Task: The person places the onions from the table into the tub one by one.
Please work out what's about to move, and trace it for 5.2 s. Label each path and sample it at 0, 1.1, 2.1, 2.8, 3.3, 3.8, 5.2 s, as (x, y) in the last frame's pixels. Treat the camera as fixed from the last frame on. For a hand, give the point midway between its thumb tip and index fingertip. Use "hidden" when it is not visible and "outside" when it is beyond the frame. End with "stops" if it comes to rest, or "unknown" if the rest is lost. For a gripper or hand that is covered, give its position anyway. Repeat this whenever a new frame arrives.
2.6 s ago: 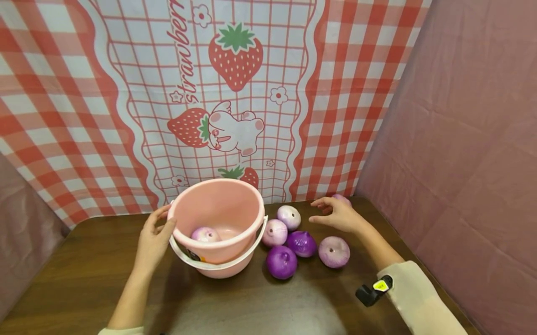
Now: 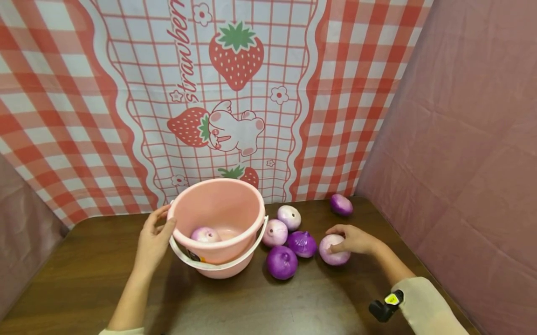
pale pink and purple onion: (334, 249) (331, 231) (319, 210) (309, 199) (300, 193) (294, 189) (269, 187)
right hand: (331, 241) (330, 223) (319, 202) (309, 190) (302, 184) (294, 180) (270, 177)

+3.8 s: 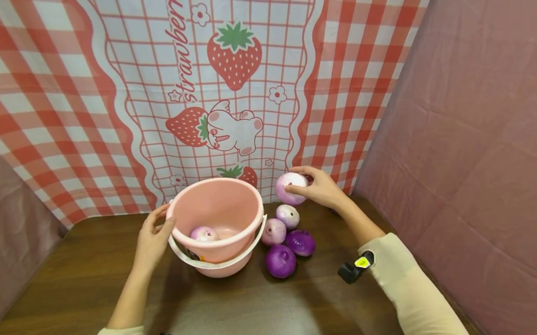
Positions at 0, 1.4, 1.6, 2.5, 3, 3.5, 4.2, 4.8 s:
pale pink and purple onion: (292, 188) (267, 186) (265, 186) (244, 189) (233, 193) (226, 196) (223, 198) (221, 200)
right hand: (292, 179) (269, 176) (267, 177) (246, 180) (234, 184) (228, 187) (224, 189) (222, 191)

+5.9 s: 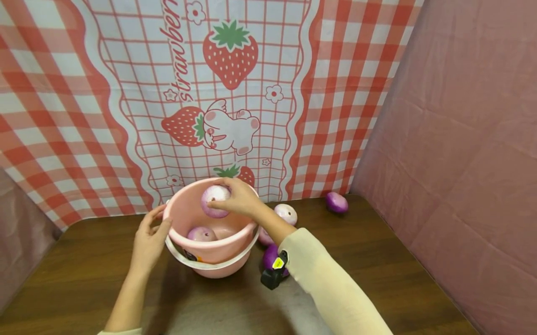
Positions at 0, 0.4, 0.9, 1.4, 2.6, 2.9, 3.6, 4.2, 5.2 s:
pale pink and purple onion: (216, 201) (216, 202) (216, 202) (233, 232) stops
right hand: (216, 192) (216, 193) (216, 194) (216, 194) (237, 176) (250, 172) (281, 171) (304, 174) (339, 188)

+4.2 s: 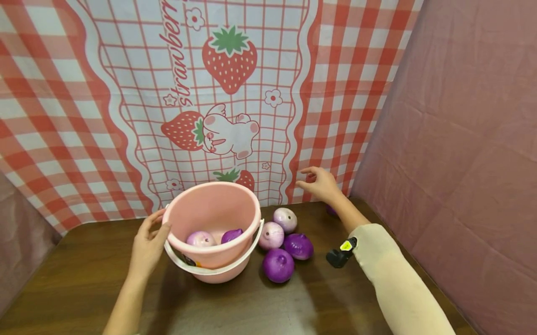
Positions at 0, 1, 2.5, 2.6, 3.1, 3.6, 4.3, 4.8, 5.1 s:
right hand: (304, 177) (339, 191) (345, 205) (344, 205) (339, 206) stops

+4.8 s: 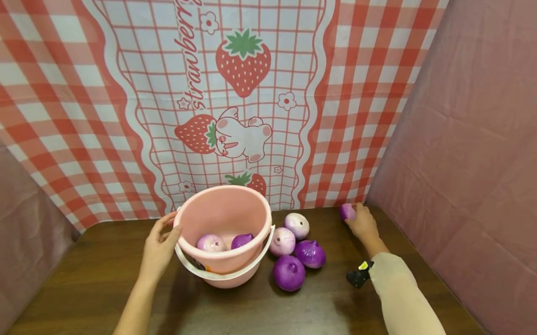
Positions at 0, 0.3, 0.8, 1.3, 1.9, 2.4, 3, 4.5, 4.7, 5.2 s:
dark purple onion: (348, 212) (348, 214) (348, 215) (350, 215) (355, 214) (358, 209) (360, 204) (362, 189) (360, 187) (359, 184)
right hand: (354, 212) (353, 213) (353, 214) (354, 214) (361, 210) (365, 205) (368, 202) (371, 185) (370, 183) (368, 180)

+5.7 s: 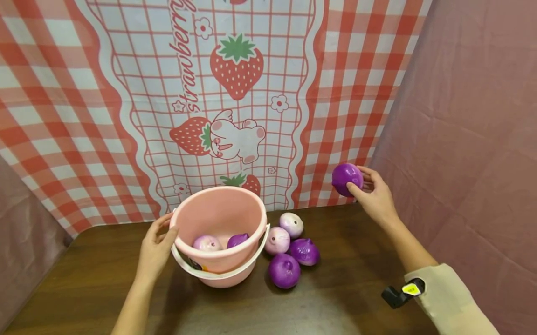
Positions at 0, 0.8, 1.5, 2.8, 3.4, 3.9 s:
dark purple onion: (347, 180) (338, 177) (318, 180) (280, 191) (260, 195) (247, 199)
right hand: (357, 175) (347, 172) (327, 175) (288, 186) (268, 191) (255, 195)

